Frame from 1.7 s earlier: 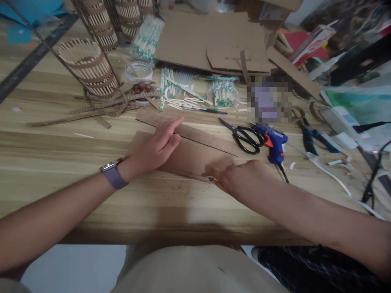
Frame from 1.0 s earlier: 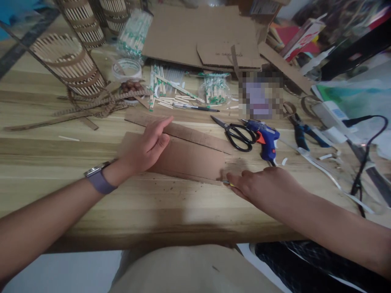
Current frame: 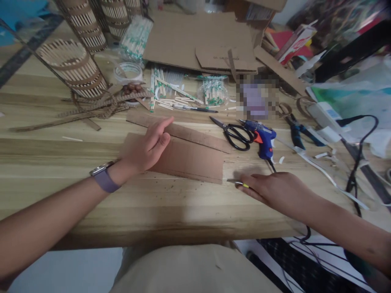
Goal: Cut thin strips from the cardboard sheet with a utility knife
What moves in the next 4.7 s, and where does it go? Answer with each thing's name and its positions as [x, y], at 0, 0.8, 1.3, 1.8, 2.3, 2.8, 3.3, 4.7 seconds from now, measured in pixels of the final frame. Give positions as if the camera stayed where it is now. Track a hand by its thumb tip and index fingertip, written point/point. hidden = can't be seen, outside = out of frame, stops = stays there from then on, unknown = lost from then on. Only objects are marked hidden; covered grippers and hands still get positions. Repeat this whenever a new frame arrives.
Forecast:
yellow and black utility knife: [246, 186] [183, 171] [190, 173] [246, 186] [227, 176] [231, 165] [203, 171] [161, 173]
right hand: [241, 185]/[241, 181] [182, 172]/[189, 168] [207, 169]/[198, 173] [251, 183]/[246, 181] [219, 178]/[216, 166] [226, 166]/[217, 154] [194, 173]/[198, 165] [176, 166]/[171, 171]

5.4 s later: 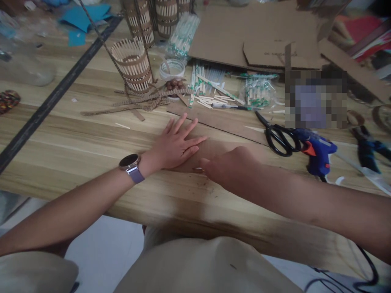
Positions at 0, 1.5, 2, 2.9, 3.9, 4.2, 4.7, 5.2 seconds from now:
rectangular brown cardboard piece: [209, 152] [208, 150] [208, 155] [205, 142] [203, 162] [201, 160] [193, 156] [193, 157]
yellow and black utility knife: [203, 170] [195, 169] [230, 174] [271, 181] [235, 152] [241, 161] [230, 153] [228, 153]
left hand: [197, 148]/[206, 138] [197, 147]/[201, 132] [197, 150]/[201, 132] [194, 145]/[189, 148] [212, 156]/[215, 140] [210, 167]/[214, 144] [207, 164]/[206, 140] [209, 135]/[211, 117]
right hand: [224, 167]/[213, 173] [208, 165]/[199, 167] [244, 167]/[233, 170] [251, 182]/[251, 173] [229, 155]/[233, 155] [237, 164]/[240, 165] [229, 155]/[232, 155] [229, 153]/[232, 154]

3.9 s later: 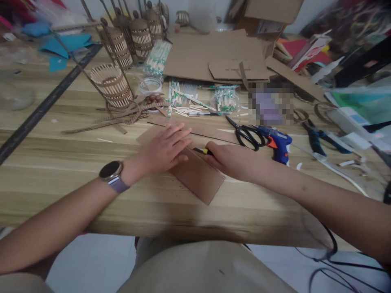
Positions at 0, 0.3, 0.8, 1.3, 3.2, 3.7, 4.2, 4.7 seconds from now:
rectangular brown cardboard piece: [182, 165] [182, 164] [175, 161] stops
yellow and black utility knife: [210, 153] [216, 159] [206, 152] [204, 152] hidden [213, 157] [201, 151] [240, 167]
left hand: [189, 158]/[192, 144] [190, 169]/[193, 148] [187, 166]/[186, 145] [188, 140]/[188, 124] stops
right hand: [205, 156]/[210, 156] [212, 163]/[217, 164] [206, 156]/[210, 156] [206, 154]/[210, 155] unknown

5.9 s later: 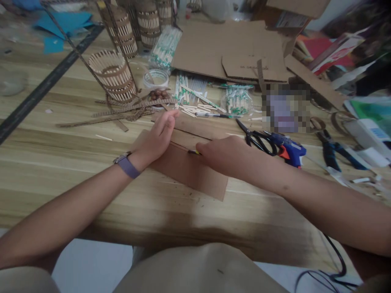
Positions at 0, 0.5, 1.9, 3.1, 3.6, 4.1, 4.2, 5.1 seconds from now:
rectangular brown cardboard piece: [180, 165] [182, 165] [188, 170] [191, 168] [189, 168] [168, 169] [166, 169] [163, 169]
yellow and black utility knife: [200, 154] [263, 181] [270, 178] [268, 172] [261, 175] [264, 194] [266, 196] [254, 183]
left hand: [173, 117]/[180, 113] [176, 117]/[181, 115] [165, 185]/[163, 187] [187, 183]/[193, 174] [207, 186]/[215, 170] [187, 179]/[194, 162] [183, 179]/[190, 161] [179, 178]/[189, 163]
right hand: [206, 153]/[205, 155] [257, 175]/[262, 179] [226, 192]/[217, 189] [225, 180]/[237, 170] [260, 187]/[262, 171] [275, 202]/[254, 188] [276, 210]/[251, 188] [257, 188]/[248, 173]

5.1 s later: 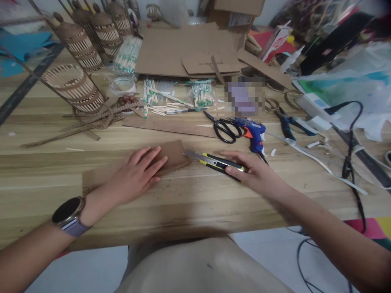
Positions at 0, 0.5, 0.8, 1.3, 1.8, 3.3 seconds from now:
yellow and black utility knife: [220, 164] [212, 160] [213, 158] [215, 161] [224, 161] [201, 176]
left hand: [158, 175]/[165, 159] [148, 171]/[170, 166] [150, 171]/[171, 164] [151, 172]/[171, 165] [159, 173]/[167, 161] [157, 189]/[166, 182]
right hand: [223, 167]/[217, 157] [217, 166]/[208, 151] [215, 163]/[207, 149] [221, 167]/[211, 151] [226, 167]/[219, 151] [220, 175]/[206, 174]

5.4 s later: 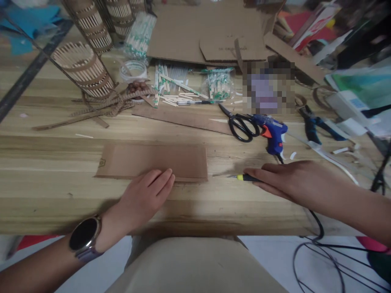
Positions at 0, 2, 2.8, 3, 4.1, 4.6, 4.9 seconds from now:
rectangular brown cardboard piece: [153, 162] [170, 165] [188, 162] [187, 161] [188, 163] [188, 166] [180, 150]
yellow and black utility knife: [250, 177] hidden [199, 176] [194, 176] hidden [257, 178] [261, 174]
left hand: [160, 183]/[174, 178] [148, 183]/[162, 177] [144, 187]/[156, 181] [145, 186]/[156, 181] [143, 187]/[156, 182] [167, 173]/[170, 153] [160, 158]/[154, 161]

